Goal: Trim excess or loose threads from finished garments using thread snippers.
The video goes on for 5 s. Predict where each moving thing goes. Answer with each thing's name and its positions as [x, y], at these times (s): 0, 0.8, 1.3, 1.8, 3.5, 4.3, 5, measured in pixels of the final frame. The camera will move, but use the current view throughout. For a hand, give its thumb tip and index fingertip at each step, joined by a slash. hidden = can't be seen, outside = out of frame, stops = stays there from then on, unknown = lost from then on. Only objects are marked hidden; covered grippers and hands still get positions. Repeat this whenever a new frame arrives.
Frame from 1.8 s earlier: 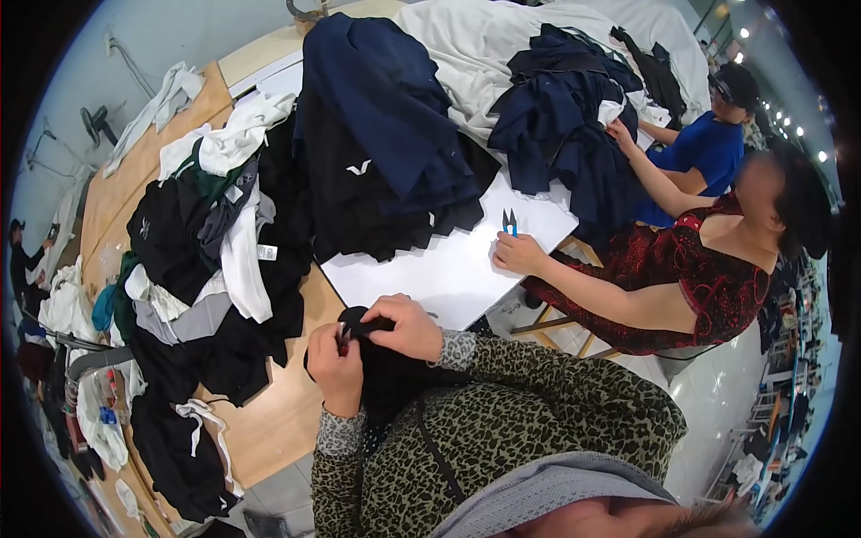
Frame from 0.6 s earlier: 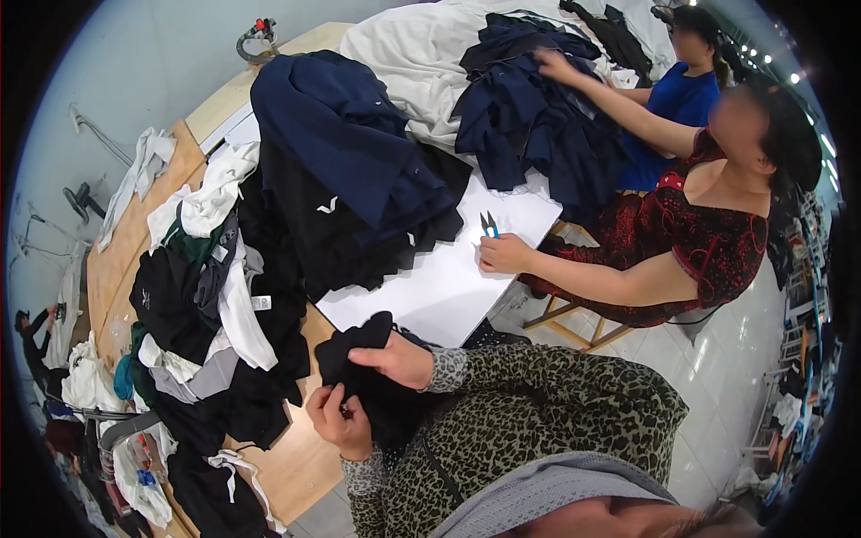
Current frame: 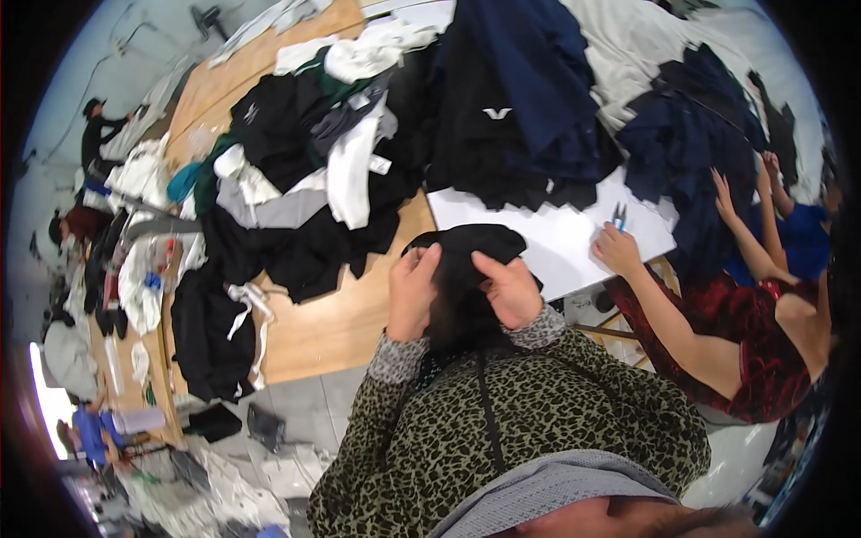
black shorts: [464, 282] [448, 288] [452, 292] [487, 295] [481, 299] [476, 269] [460, 274]
metal thread snippers: [402, 299] [379, 296] [400, 312] [436, 276] hidden hidden [324, 307]
left hand: [434, 247]/[435, 260] [403, 290]/[399, 299] [411, 314]/[395, 298] [447, 273]/[444, 261] [373, 321]/[368, 314] [328, 282]/[320, 280] [447, 301]/[466, 322]
right hand: [478, 253]/[465, 243] [481, 277]/[480, 308] [473, 257]/[466, 246] [531, 278]/[520, 259] [590, 245]/[599, 248] [523, 255]/[514, 244] [521, 276]/[512, 281]

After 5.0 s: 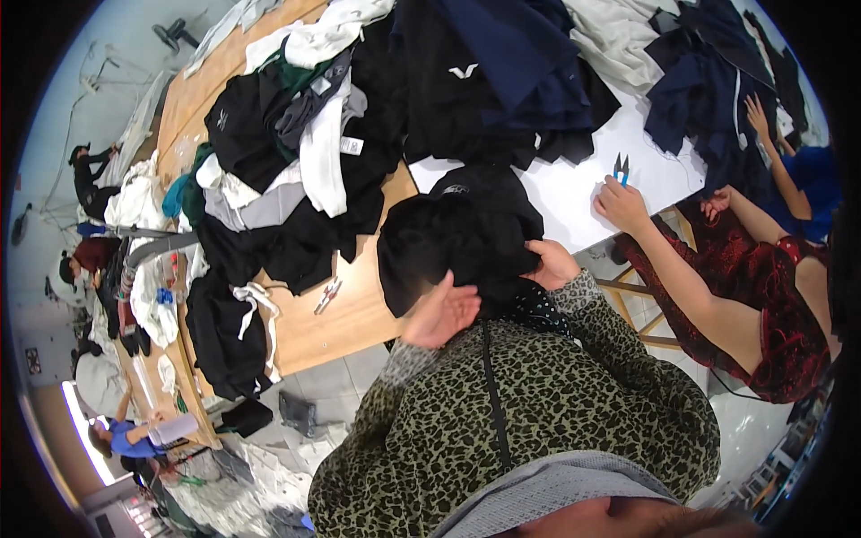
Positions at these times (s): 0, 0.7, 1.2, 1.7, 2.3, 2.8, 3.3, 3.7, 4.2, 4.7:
black shorts: [460, 242] [457, 240] [458, 244] [493, 247] [489, 262] [471, 266] [475, 265] [466, 260] [427, 350] [454, 166]
left hand: [449, 273]/[472, 293] [361, 274]/[368, 265] [414, 292]/[412, 298] [448, 216]/[448, 213] [418, 228]/[425, 237] [436, 244]/[429, 225] [439, 281]/[467, 255] [400, 277]/[410, 260] [290, 407]/[365, 389] [307, 282]/[300, 264]
right hand: [525, 238]/[517, 244] [541, 218]/[515, 213] [515, 246]/[502, 235] [552, 222]/[537, 233] [599, 168]/[569, 190] [509, 268]/[505, 233] [487, 273]/[477, 221] [516, 243]/[494, 251] [508, 290]/[503, 262] [592, 233]/[599, 204]

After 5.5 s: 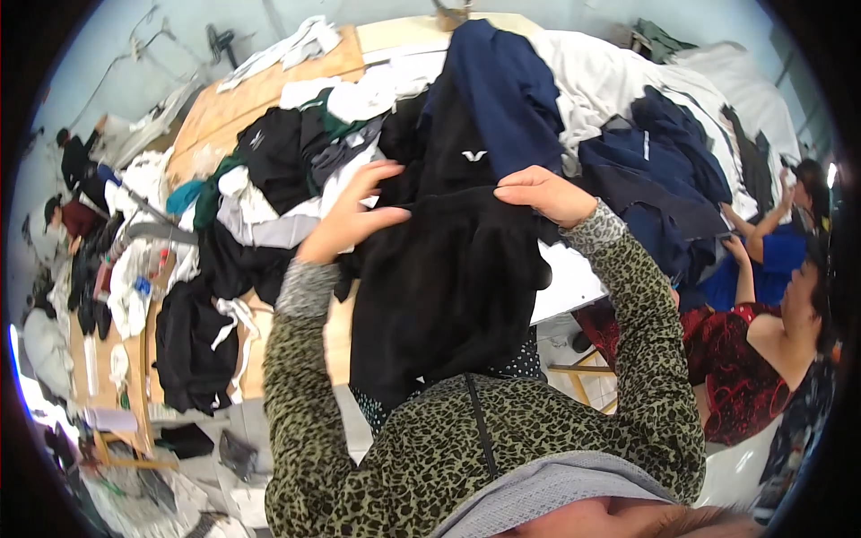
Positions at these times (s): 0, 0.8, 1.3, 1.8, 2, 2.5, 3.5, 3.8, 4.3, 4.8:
black shorts: [447, 289] [420, 312] [428, 302] [438, 304] stops
left hand: [403, 217]/[397, 170] [394, 266]/[398, 252] [380, 312]/[375, 308] [378, 317]/[382, 320] [361, 322]/[366, 325] [332, 296]/[337, 300] [414, 353]/[409, 348] [385, 356]/[382, 353] [371, 359]/[371, 356] [403, 372]/[402, 368]
right hand: [497, 191]/[491, 205] [454, 245]/[453, 242] [504, 276]/[518, 263] [518, 292]/[517, 297] [527, 287]/[525, 294] [522, 256]/[517, 260] [536, 319]/[530, 305] [547, 318]/[551, 294] [548, 312]/[559, 291] [534, 308]/[499, 318]

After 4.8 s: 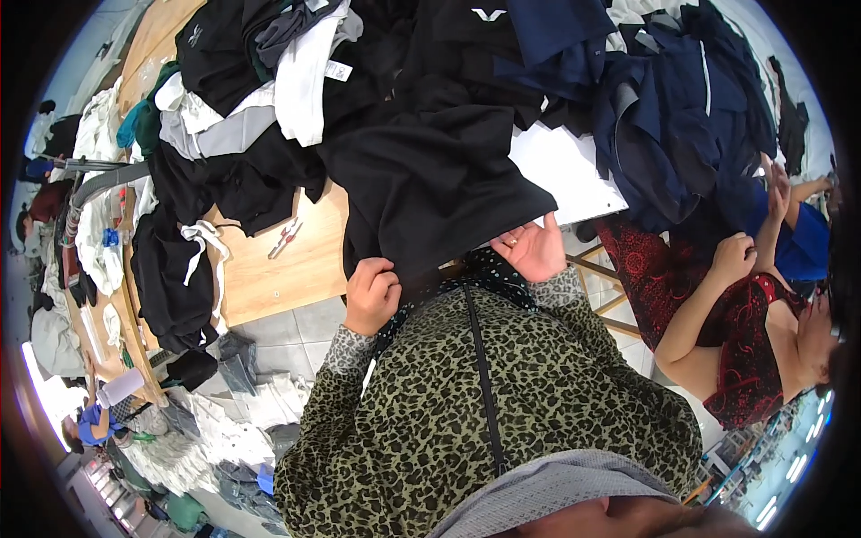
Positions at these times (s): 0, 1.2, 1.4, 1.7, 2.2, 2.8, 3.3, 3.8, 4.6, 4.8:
black shorts: [433, 191] [429, 184] [428, 184] [427, 182] [422, 186] [465, 177] [660, 138] outside outside outside
left hand: [394, 279]/[393, 278] [463, 239]/[458, 231] [464, 238]/[461, 230] [459, 233]/[458, 232] [453, 230]/[458, 231] [461, 187]/[455, 138] [373, 197]/[350, 158] [386, 243]/[369, 219] [403, 257]/[392, 241] [404, 243]/[389, 235]
right hand: [548, 205]/[506, 210] [484, 229]/[511, 179] [482, 231]/[507, 180] [477, 233]/[503, 182] [479, 231]/[497, 185] [497, 197]/[499, 126] outside outside outside outside

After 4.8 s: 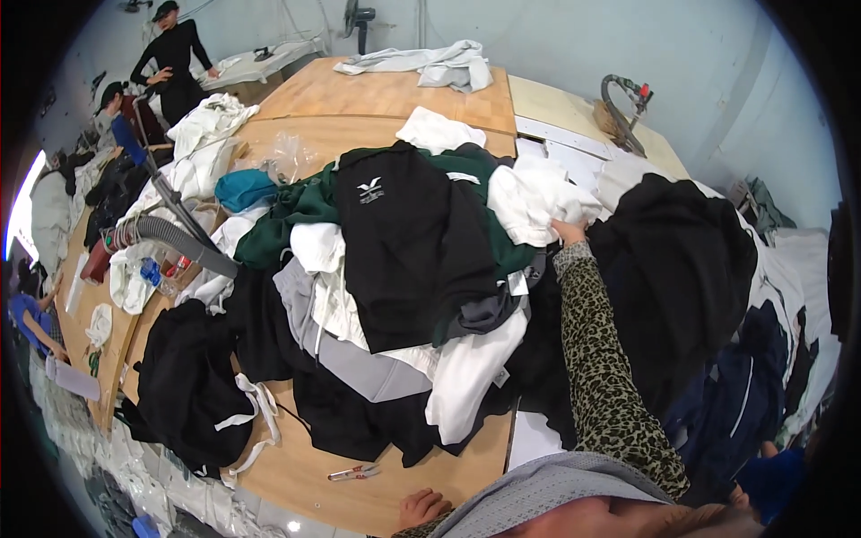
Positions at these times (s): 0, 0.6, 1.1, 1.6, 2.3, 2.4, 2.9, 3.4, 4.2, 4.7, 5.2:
metal thread snippers: [354, 472] [354, 472] [354, 472] [354, 472] [354, 472] [354, 472] [354, 472] [371, 457] outside outside [507, 533]
white shorts: [538, 202] [538, 144] [373, 265] [393, 318] outside outside outside [501, 509] outside outside outside
black garment: [545, 296] [566, 305] [540, 228] [550, 370] stops
left hand: [455, 501]/[449, 494] [457, 508]/[458, 497] [438, 499]/[436, 494] [412, 335]/[410, 308] outside outside outside/[504, 524] [373, 462]/[369, 444] [480, 526]/[493, 505] [521, 536]/[511, 531] [524, 531]/[517, 525]
right hand: [558, 214]/[591, 218] [593, 137]/[569, 123] [431, 231]/[455, 189] unknown

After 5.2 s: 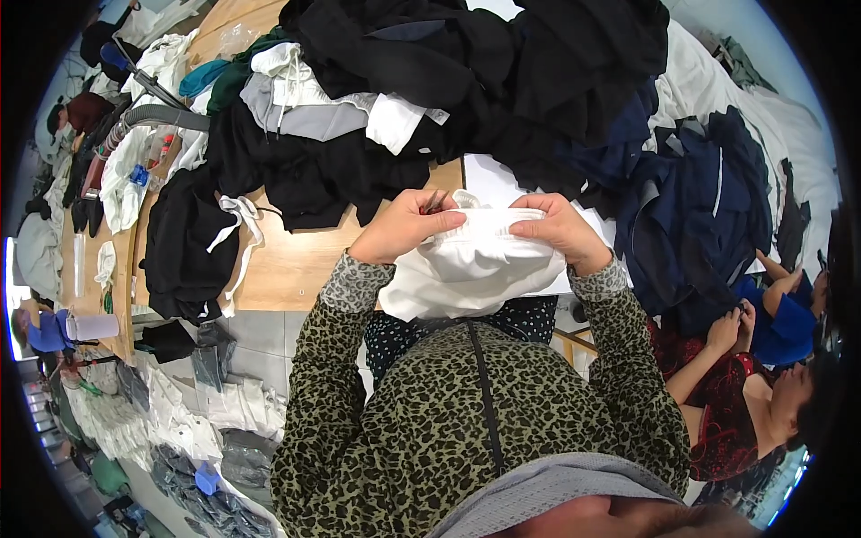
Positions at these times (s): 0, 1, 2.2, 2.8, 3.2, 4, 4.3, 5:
metal thread snippers: [435, 202] [396, 289] [395, 250] [394, 256] [403, 265] [420, 318] [359, 249] [423, 299]
white shorts: [474, 262] [465, 216] stops
left hand: [464, 218]/[459, 221] [404, 293]/[403, 274] [422, 248]/[420, 256] [425, 255]/[423, 257] [435, 270]/[431, 264] [429, 294]/[443, 287] [371, 238]/[377, 226] [431, 298]/[436, 281]
right hand: [512, 226]/[504, 219] [495, 300]/[500, 291] [483, 253]/[473, 258] [497, 254]/[487, 259] [484, 275]/[480, 270] [518, 274]/[525, 277] [540, 246]/[547, 235] [485, 291]/[487, 271]

